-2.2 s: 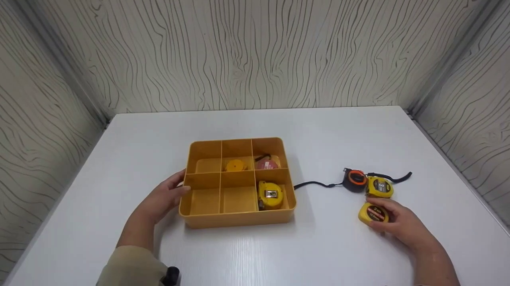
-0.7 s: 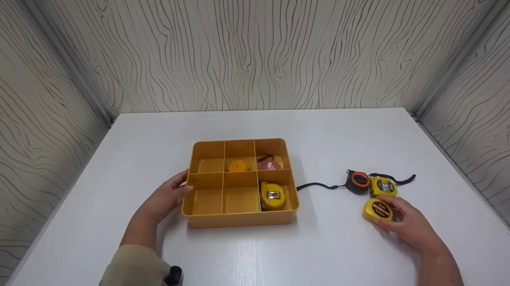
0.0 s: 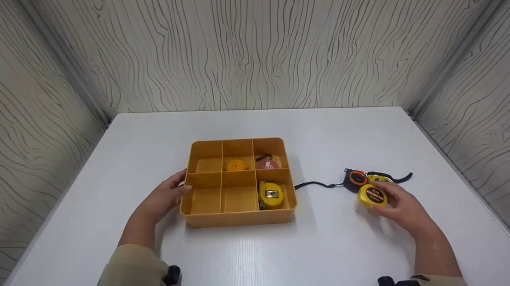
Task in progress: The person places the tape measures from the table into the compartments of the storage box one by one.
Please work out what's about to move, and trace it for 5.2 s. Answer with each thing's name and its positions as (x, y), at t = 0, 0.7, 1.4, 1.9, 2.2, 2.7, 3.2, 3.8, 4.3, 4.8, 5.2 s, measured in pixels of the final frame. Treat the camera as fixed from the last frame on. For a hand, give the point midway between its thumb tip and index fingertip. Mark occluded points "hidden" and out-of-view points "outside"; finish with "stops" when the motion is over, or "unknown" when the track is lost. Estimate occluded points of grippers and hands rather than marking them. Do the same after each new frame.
yellow tape measure with black and red 2m label: (372, 197) (354, 178) (314, 161) (279, 171) (263, 180) (248, 193) (246, 195) (246, 196) (247, 200) (237, 198) (237, 198)
right hand: (374, 202) (356, 184) (316, 167) (283, 177) (266, 187) (252, 199) (250, 201) (250, 202) (251, 202) (251, 200) (250, 197)

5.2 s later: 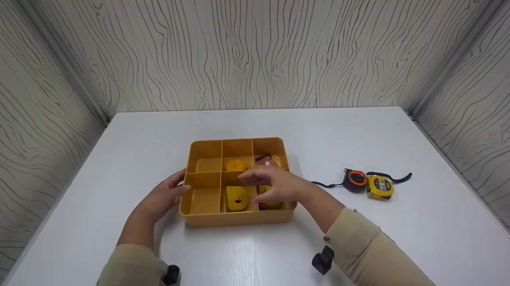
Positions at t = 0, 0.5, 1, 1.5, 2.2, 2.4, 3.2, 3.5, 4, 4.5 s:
right hand: (250, 197) (256, 192) (281, 172) (323, 163) (356, 170) (360, 171) (355, 177) (353, 179) (352, 185) (352, 186)

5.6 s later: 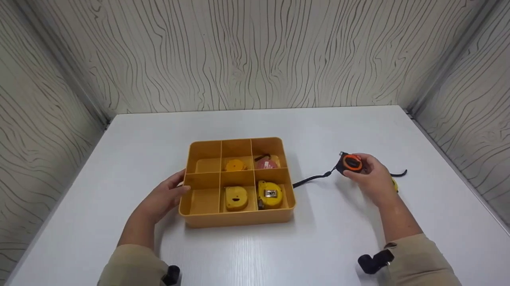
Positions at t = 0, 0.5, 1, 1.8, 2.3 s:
black and orange tape measure with strap: (350, 164) (349, 148) (344, 124) (299, 106) (251, 110)
right hand: (355, 171) (353, 154) (349, 132) (304, 114) (257, 118)

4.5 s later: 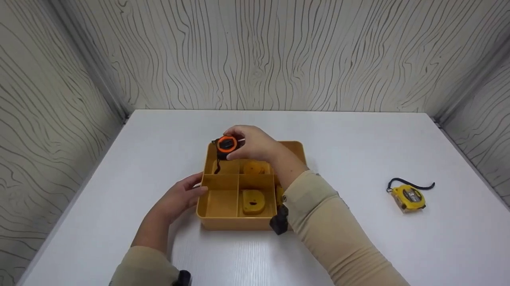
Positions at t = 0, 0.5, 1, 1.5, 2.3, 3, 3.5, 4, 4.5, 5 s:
black and orange tape measure with strap: (227, 147) (227, 162) (228, 161) (228, 161) (226, 161) (223, 166) stops
right hand: (232, 155) (234, 171) (234, 170) (235, 170) (233, 169) (235, 168) (236, 163) (259, 155) (296, 150) (342, 151)

